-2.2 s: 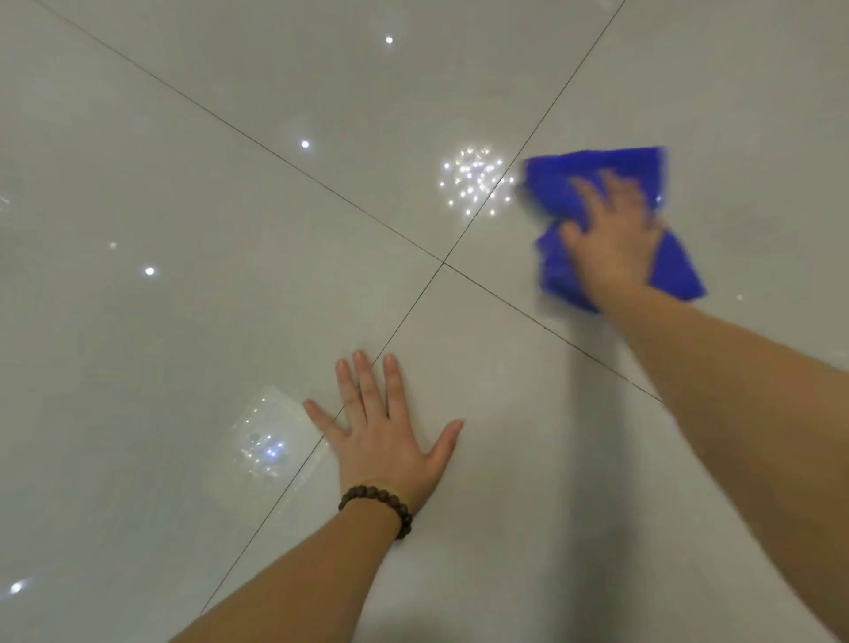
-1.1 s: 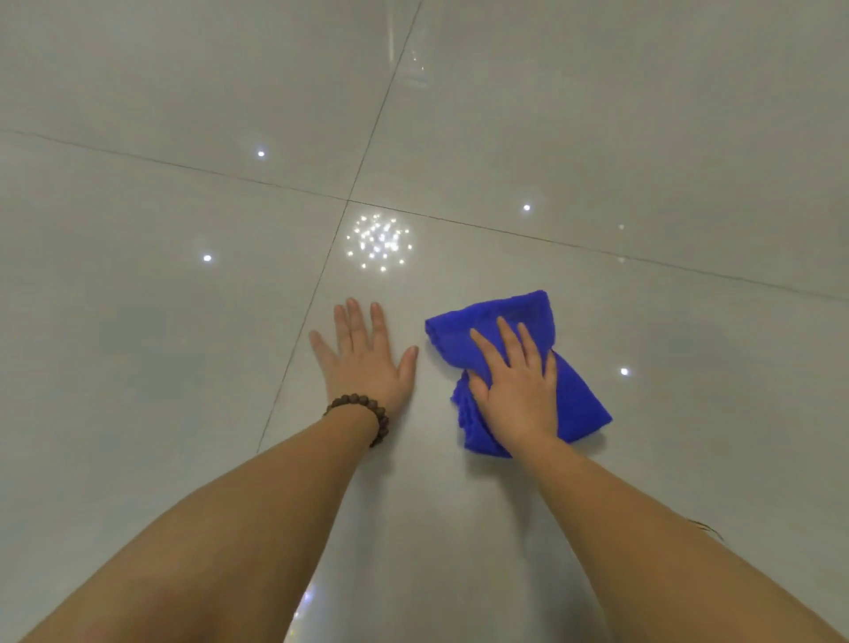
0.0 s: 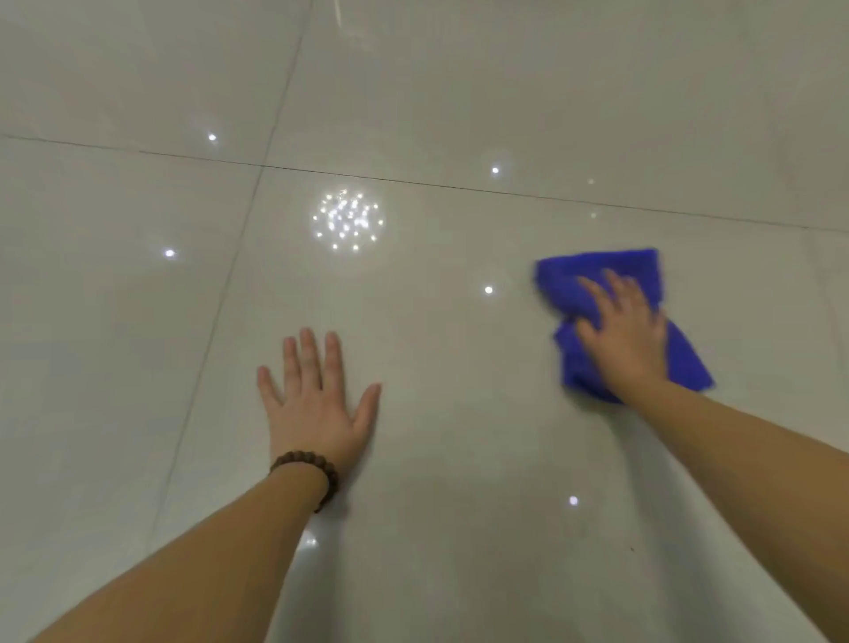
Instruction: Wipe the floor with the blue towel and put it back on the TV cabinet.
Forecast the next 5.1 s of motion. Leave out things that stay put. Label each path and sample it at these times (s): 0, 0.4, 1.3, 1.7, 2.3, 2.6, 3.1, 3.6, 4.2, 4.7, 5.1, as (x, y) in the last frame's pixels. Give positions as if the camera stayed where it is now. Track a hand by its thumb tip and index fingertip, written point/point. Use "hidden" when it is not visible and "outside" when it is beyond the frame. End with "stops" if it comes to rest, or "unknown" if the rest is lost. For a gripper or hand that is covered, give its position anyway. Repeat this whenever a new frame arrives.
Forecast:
blue towel: (617, 323) (593, 426) (810, 384) (588, 289) (682, 354) (745, 366) (724, 497) outside outside (725, 498) outside
left hand: (369, 382)/(326, 332) (383, 385)/(330, 341) (577, 405)/(533, 346) (563, 415)/(519, 359) (567, 412)/(523, 355) (573, 409)/(528, 349) (580, 411)/(531, 348) (604, 594)/(557, 517) (599, 594)/(566, 513) (610, 598)/(568, 513) (627, 610)/(588, 518)
right hand: (579, 320)/(589, 282) (555, 428)/(560, 381) (758, 376)/(766, 338) (560, 297)/(559, 256) (644, 359)/(642, 318) (694, 346)/(721, 315) (675, 480)/(697, 436) outside (805, 392)/(844, 372) (685, 497)/(692, 443) (826, 641)/outside

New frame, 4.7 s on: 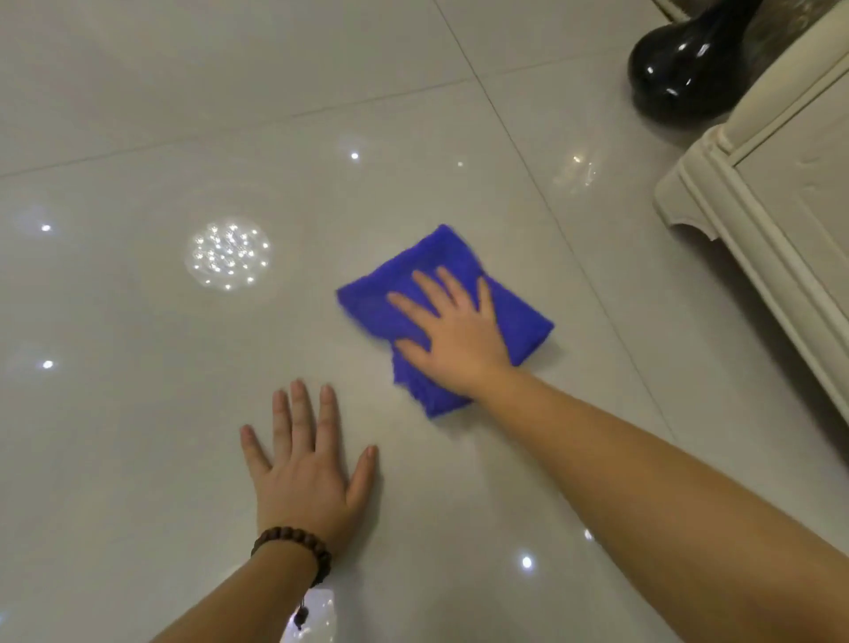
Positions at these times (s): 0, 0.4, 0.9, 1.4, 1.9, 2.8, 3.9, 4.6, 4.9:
blue towel: (443, 318) (607, 422) (557, 499) (482, 518) (311, 586) (91, 593) outside outside outside
left hand: (367, 445)/(322, 393) (368, 445)/(321, 385) (328, 593)/(282, 535) outside outside outside outside outside outside
right hand: (407, 331)/(404, 284) (546, 393)/(585, 359) (505, 483)/(534, 434) (421, 505)/(450, 454) (251, 599)/(271, 529) outside/(26, 577) outside outside outside

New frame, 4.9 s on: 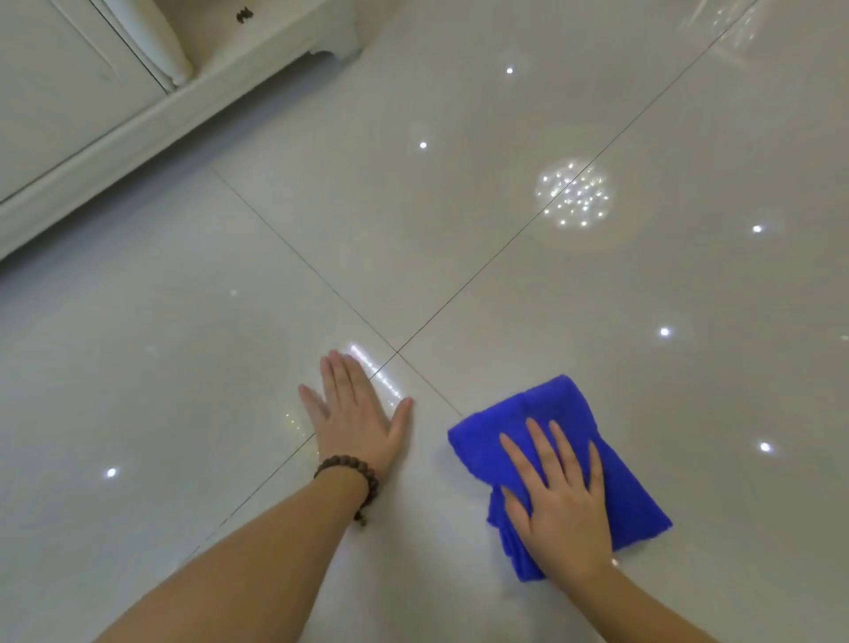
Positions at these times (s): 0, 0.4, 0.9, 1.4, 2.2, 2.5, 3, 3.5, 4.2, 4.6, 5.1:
blue towel: (554, 476) (419, 311) (500, 360) (475, 515) (558, 426) (522, 640) (610, 604) outside (777, 585) outside outside
left hand: (403, 391)/(345, 351) (398, 399)/(345, 361) (398, 403)/(346, 364) (399, 404)/(345, 363) (399, 408)/(344, 365) (399, 413)/(349, 371) (407, 418)/(370, 370) outside/(694, 575) (673, 639)/(681, 563) (672, 642)/(688, 568) outside/(689, 570)
right hand: (507, 477)/(515, 436) (381, 321)/(390, 286) (458, 353)/(480, 320) (430, 494)/(462, 459) (516, 412)/(545, 382) (477, 618)/(507, 570) (564, 586)/(592, 538) outside (732, 563)/(766, 526) outside outside

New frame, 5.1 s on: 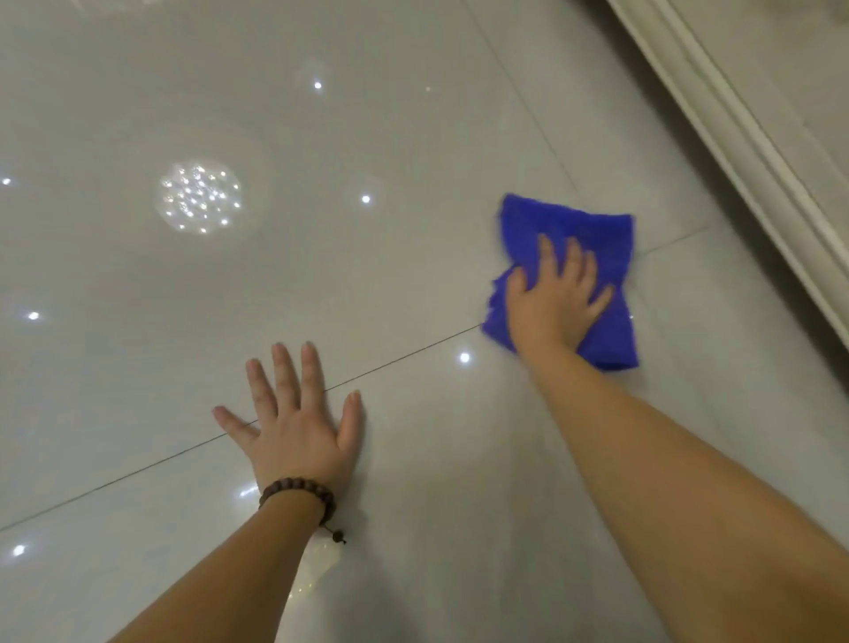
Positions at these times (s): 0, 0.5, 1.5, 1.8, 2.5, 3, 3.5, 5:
blue towel: (564, 282) (673, 369) (690, 467) outside (589, 631) (631, 480) (669, 535) (256, 586)
left hand: (349, 394)/(301, 348) (350, 394)/(304, 348) (362, 405)/(305, 353) (421, 541)/(376, 467) (486, 625)/(424, 547) (476, 618)/(421, 545) (480, 626)/(424, 551) outside
right hand: (524, 272)/(551, 241) (623, 345)/(663, 325) (637, 447)/(664, 411) outside/(525, 594) outside/(534, 598) (571, 477)/(590, 423) (608, 530)/(624, 480) (179, 617)/(201, 544)

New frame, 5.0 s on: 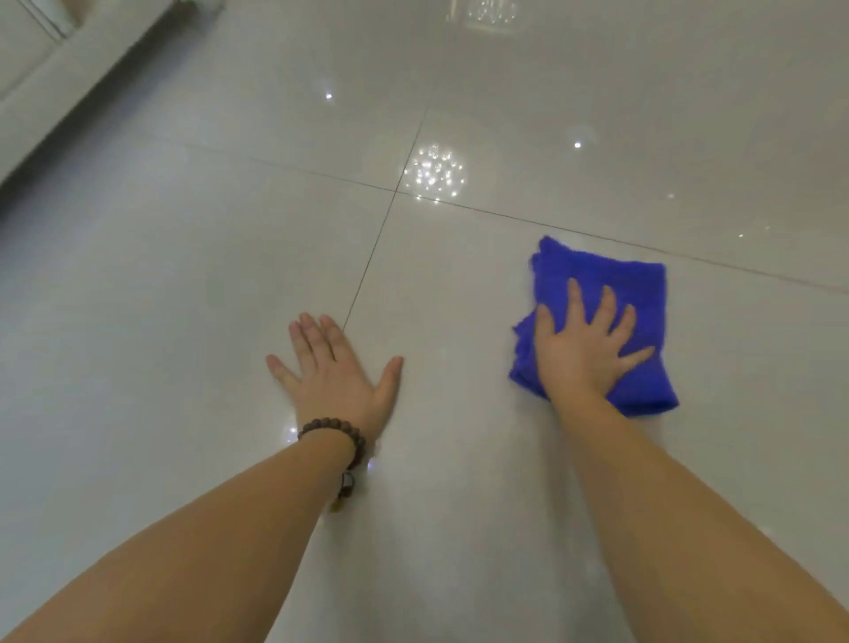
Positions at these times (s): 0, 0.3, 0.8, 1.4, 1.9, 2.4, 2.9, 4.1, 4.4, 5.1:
blue towel: (596, 327) (516, 246) (507, 282) (504, 390) (253, 468) (314, 501) (380, 555) (806, 571) outside outside
left hand: (392, 355)/(321, 320) (387, 354)/(316, 319) (392, 354)/(316, 320) (352, 393)/(269, 352) (281, 586)/(188, 548) (264, 580)/(186, 545) (263, 584)/(181, 547) (667, 608)/(604, 498) stops
right hand: (538, 309)/(569, 282) (475, 250)/(486, 221) (468, 288)/(479, 256) (456, 400)/(467, 356) (210, 520)/(210, 461) (264, 553)/(265, 490) (320, 612)/(329, 538) (755, 586)/(759, 527) outside outside/(798, 605)

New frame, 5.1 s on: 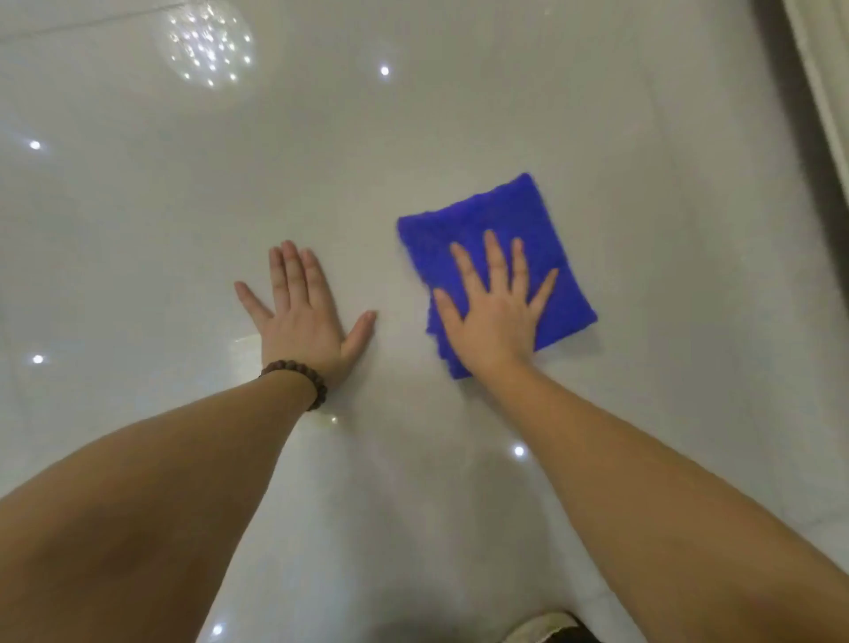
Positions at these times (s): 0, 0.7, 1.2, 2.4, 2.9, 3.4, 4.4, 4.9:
blue towel: (494, 273) (493, 276) (657, 344) (629, 451) (677, 456) (537, 458) (150, 499) (126, 612)
left hand: (367, 306)/(301, 252) (370, 310)/(303, 251) (371, 311)/(305, 255) (434, 474)/(383, 408) (434, 472)/(383, 407) (370, 512)/(316, 432) outside outside
right hand: (444, 291)/(464, 249) (443, 299)/(464, 249) (599, 336)/(638, 306) (580, 464)/(597, 410) (644, 472)/(656, 421) (512, 481)/(514, 424) (141, 536)/(117, 494) outside/(101, 609)

